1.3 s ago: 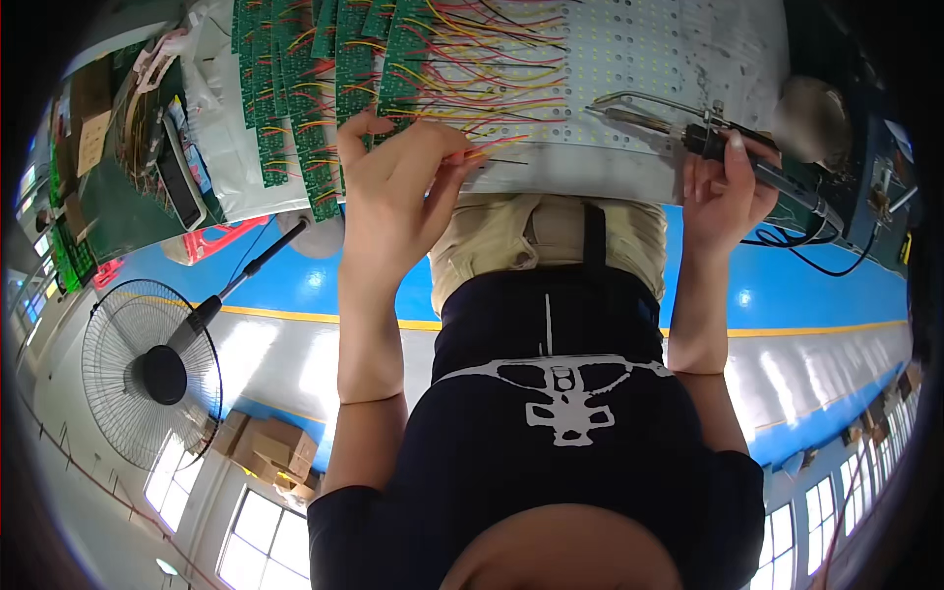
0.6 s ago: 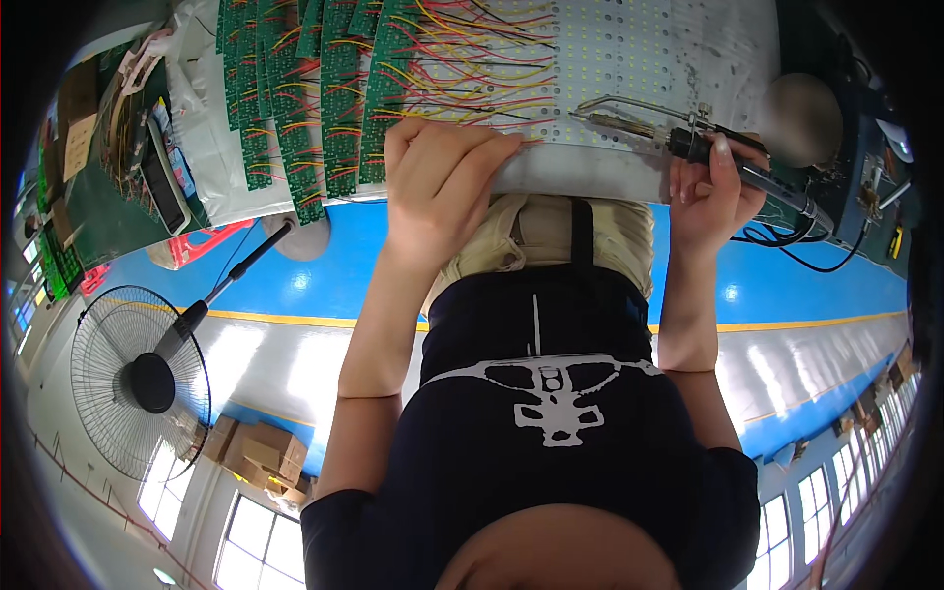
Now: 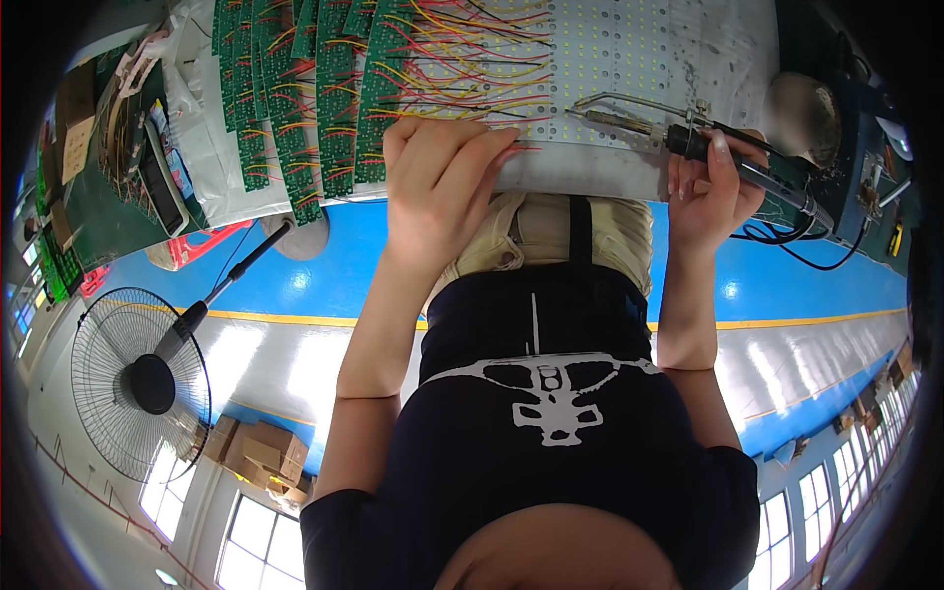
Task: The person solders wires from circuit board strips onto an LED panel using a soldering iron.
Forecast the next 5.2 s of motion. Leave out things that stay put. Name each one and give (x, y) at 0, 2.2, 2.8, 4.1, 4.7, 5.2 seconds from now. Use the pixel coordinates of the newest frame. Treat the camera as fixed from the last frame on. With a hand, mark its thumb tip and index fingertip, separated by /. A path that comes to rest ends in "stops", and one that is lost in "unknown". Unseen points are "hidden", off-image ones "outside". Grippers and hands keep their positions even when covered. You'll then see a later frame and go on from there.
soldering iron with solder feed tube: (693, 145) (676, 149) (684, 145) (683, 141) (708, 140) (774, 123)
left hand: (501, 151)/(511, 132) (518, 140)/(529, 136) (520, 141)/(531, 137) (483, 135)/(485, 135) (474, 123)/(485, 122) (532, 136)/(518, 129)
right hand: (710, 135)/(711, 139) (680, 141)/(687, 143) (695, 134)/(696, 141) (707, 133)/(701, 124) (743, 157)/(710, 124) (800, 143)/(771, 126)

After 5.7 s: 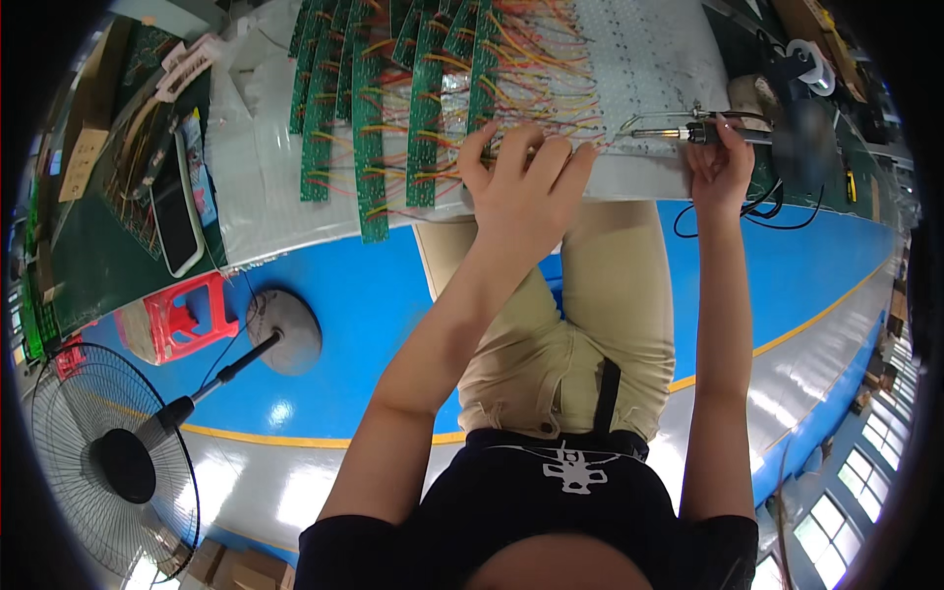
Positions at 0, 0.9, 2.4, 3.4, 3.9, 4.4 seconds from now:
soldering iron with solder feed tube: (705, 133) (681, 150) (688, 160) (705, 141) (678, 133) (659, 141)
left hand: (580, 163)/(591, 161) (538, 186)/(554, 161) unknown
right hand: (723, 121)/(717, 129) (696, 139)/(690, 143) (690, 148)/(698, 152) (718, 129)/(711, 134) (683, 119)/(682, 127) (663, 128)/(665, 137)

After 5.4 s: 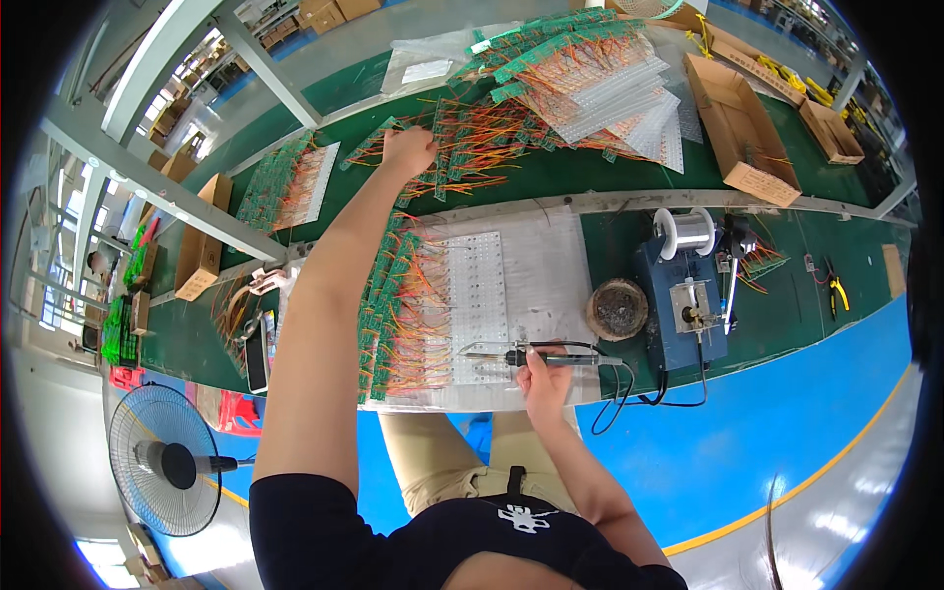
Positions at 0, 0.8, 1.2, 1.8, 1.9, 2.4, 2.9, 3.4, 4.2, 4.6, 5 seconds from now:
soldering iron with solder feed tube: (527, 358) (541, 362) stops
green circuit board strip with wires: (398, 276) (398, 276) (398, 276) (401, 266) (402, 265) (401, 265) (402, 262) (402, 264) (358, 325) (347, 304) (393, 314)
left hand: (434, 147)/(425, 151) (374, 353)/(367, 363) (371, 348)/(364, 351) (401, 293)/(402, 281) (403, 293)/(404, 281) (403, 292)/(401, 284) (403, 292)/(400, 283) (423, 292)/(420, 286) (311, 286)/(312, 285) (291, 246)/(294, 243) (405, 192)/(402, 191)
right hand: (527, 353)/(532, 354) (547, 354)/(553, 355) (553, 352)/(554, 354) (548, 358)/(552, 359) (548, 360)/(552, 360) (553, 357)/(552, 360) (547, 360)/(552, 361) stops

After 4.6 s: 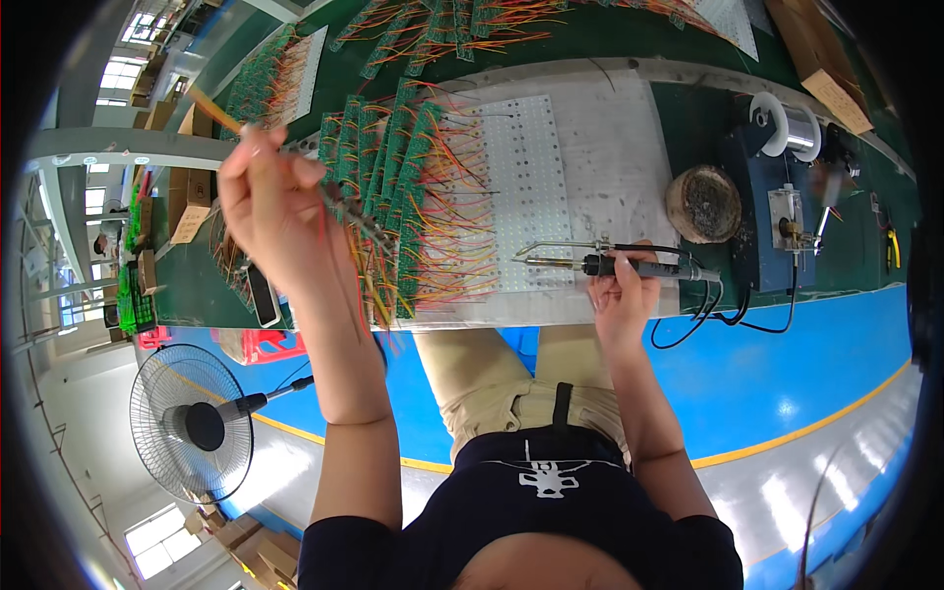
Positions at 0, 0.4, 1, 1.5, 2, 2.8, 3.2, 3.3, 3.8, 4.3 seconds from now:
soldering iron with solder feed tube: (605, 265) (605, 263) (623, 129) (596, 101) (586, 107) stops
green circuit board strip with wires: (347, 206) (413, 208) hidden hidden hidden hidden hidden hidden hidden hidden
left hand: (249, 144)/(255, 139) (415, 51)/(411, 51) (480, 117)/(473, 115) (486, 117)/(477, 118) stops
right hand: (619, 255)/(617, 258) (612, 258)/(619, 257) (636, 133)/(641, 135) (603, 93)/(607, 105) (597, 96)/(601, 107) (588, 96)/(595, 107) (591, 95)/(597, 106) (590, 95)/(596, 106) (586, 95)/(592, 107) (594, 95)/(599, 106)

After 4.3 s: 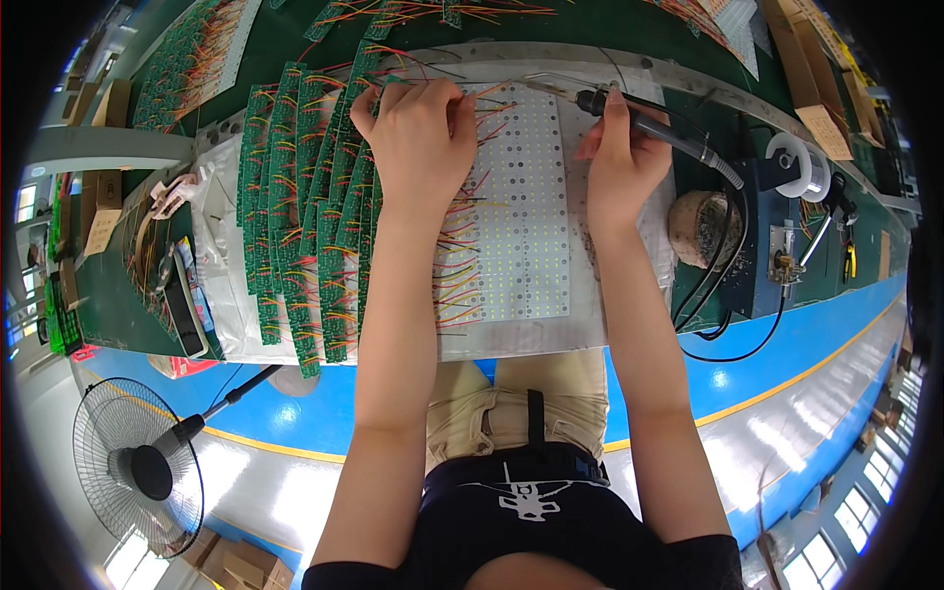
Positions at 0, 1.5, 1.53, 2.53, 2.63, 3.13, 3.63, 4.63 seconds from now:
right hand: (615, 95)/(614, 108) (611, 95)/(610, 107) (610, 95)/(610, 106) (606, 94)/(608, 106) (605, 94)/(607, 106) (614, 92)/(614, 108) (622, 92)/(620, 111) (635, 95)/(629, 110)

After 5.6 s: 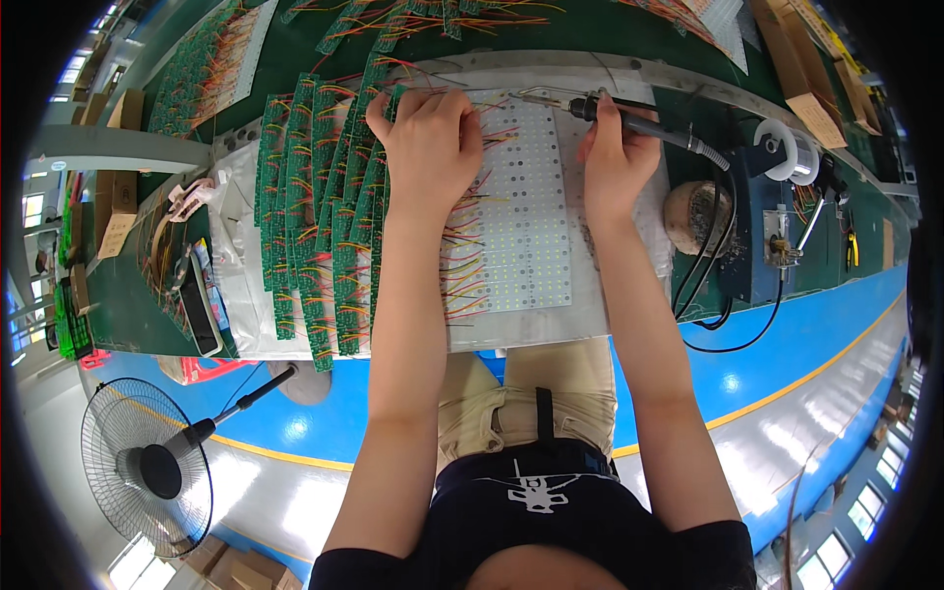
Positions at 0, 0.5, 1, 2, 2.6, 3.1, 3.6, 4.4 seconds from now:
green circuit board strip with wires: (370, 192) (370, 192) (370, 192) (370, 192) (400, 149) (399, 144) (390, 156) (376, 175)
left hand: (469, 115)/(467, 117) (469, 114)/(465, 116) (470, 114)/(467, 115) (443, 101)/(440, 83) (391, 140)/(396, 124) (395, 146)/(403, 128) (440, 138)/(439, 127) (479, 123)/(476, 121)

